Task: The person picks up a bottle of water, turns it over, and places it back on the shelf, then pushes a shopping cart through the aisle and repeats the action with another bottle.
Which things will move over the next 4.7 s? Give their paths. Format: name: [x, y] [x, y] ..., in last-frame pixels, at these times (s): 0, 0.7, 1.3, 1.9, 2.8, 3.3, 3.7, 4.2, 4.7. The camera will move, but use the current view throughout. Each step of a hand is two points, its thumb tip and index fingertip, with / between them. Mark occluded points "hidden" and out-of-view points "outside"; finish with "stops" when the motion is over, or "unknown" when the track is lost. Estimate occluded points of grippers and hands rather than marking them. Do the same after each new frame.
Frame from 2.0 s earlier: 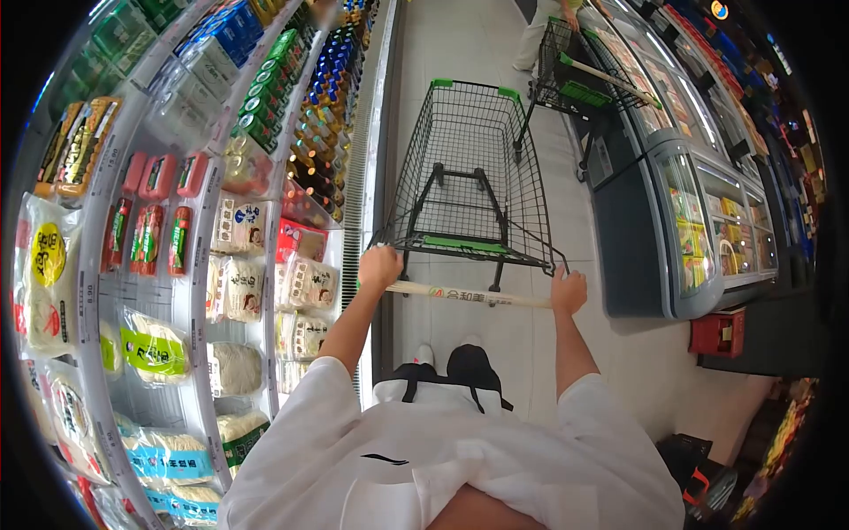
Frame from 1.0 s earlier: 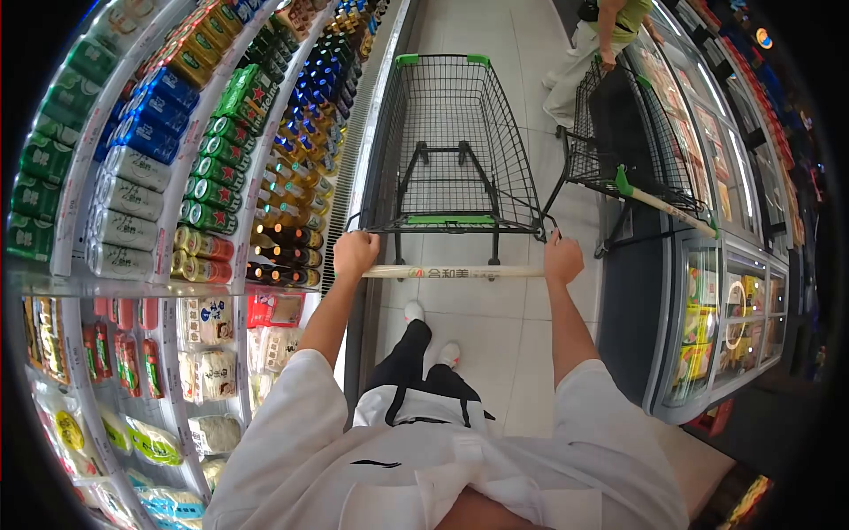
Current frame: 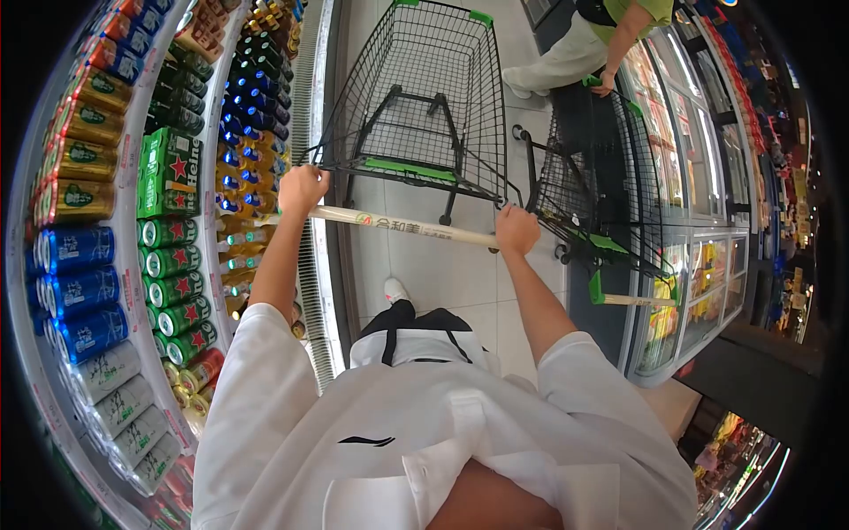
black wire shopping cart with green trim: [424, 106] [436, 54] outside outside outside outside outside outside outside
left hand: [324, 172]/[317, 176] [350, 97]/[342, 104] [364, 33]/[358, 43] outside outside outside outside outside outside
right hand: [509, 205]/[512, 218] [518, 130]/[523, 144] [516, 44]/[524, 56] outside outside outside outside outside outside

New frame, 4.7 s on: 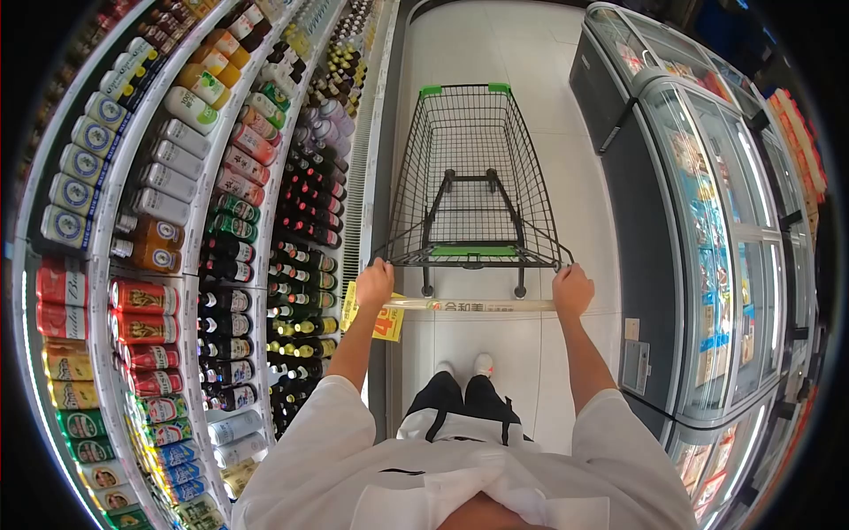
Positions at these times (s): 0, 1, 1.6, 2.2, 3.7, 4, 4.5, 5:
black wire shopping cart with green trim: [470, 185] [421, 50] [428, 10] outside outside outside outside outside
left hand: [388, 263]/[380, 270] [386, 116]/[379, 124] [392, 66]/[386, 74] [388, 34]/[382, 41] outside outside outside outside
right hand: [570, 269]/[568, 277] [525, 110]/[528, 116] [508, 56]/[511, 62] [482, 22]/[486, 27] [410, 4]/[415, 4] [413, 1]/[418, 0] outside outside

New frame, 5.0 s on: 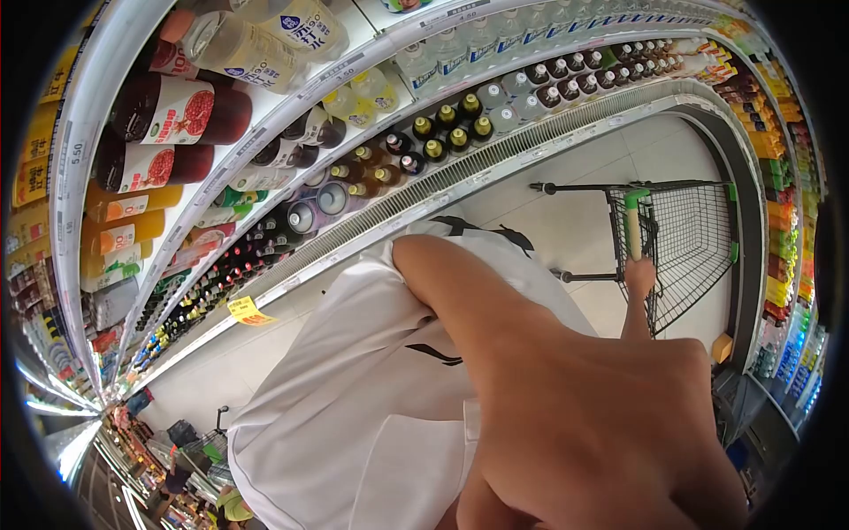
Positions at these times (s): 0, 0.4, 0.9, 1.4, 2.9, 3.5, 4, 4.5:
black wire shopping cart with green trim: [674, 249] [688, 260] [703, 271] [713, 292] [699, 256] stops
clear water bottle with blue label and white cap: [419, 68] [419, 68] [419, 68] [419, 68] [426, 75] [452, 126] [458, 128] [476, 114]
left hand: [609, 478]/[674, 446] [710, 480]/[723, 457] [720, 488]/[741, 467] [693, 241]/[685, 239] [434, 87]/[416, 59] [411, 67]/[423, 84] [405, 68]/[424, 100] [431, 51]/[447, 79]
right hand: [630, 255]/[636, 259] [648, 268]/[652, 272] [664, 281]/[668, 290] [673, 290]/[675, 299] [566, 183]/[581, 172] [470, 177]/[464, 139] [474, 178]/[466, 150] [489, 158]/[485, 127]

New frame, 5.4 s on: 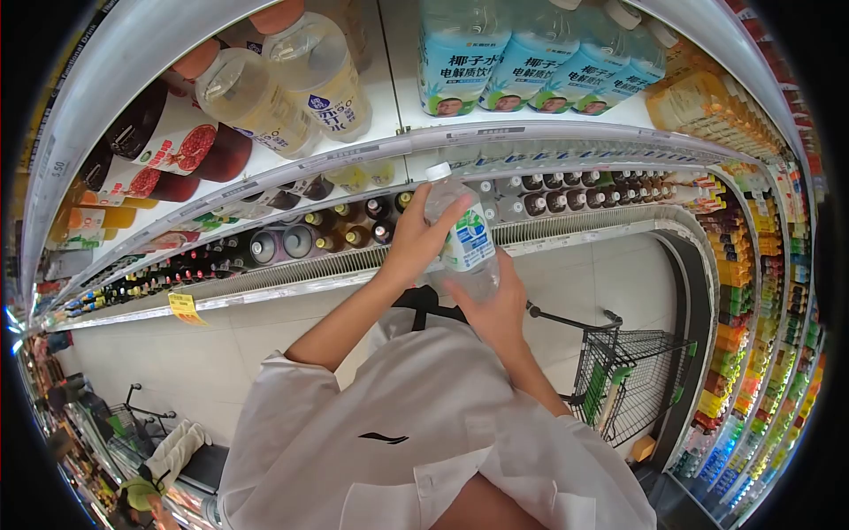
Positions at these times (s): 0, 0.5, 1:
clear water bottle with blue label and white cap: [463, 236] [494, 259] [486, 222]
left hand: [466, 200]/[443, 185] [458, 202]/[454, 190] [449, 231]/[447, 189]
right hand: [453, 285]/[487, 252] [464, 296]/[468, 258] [439, 230]/[454, 194]

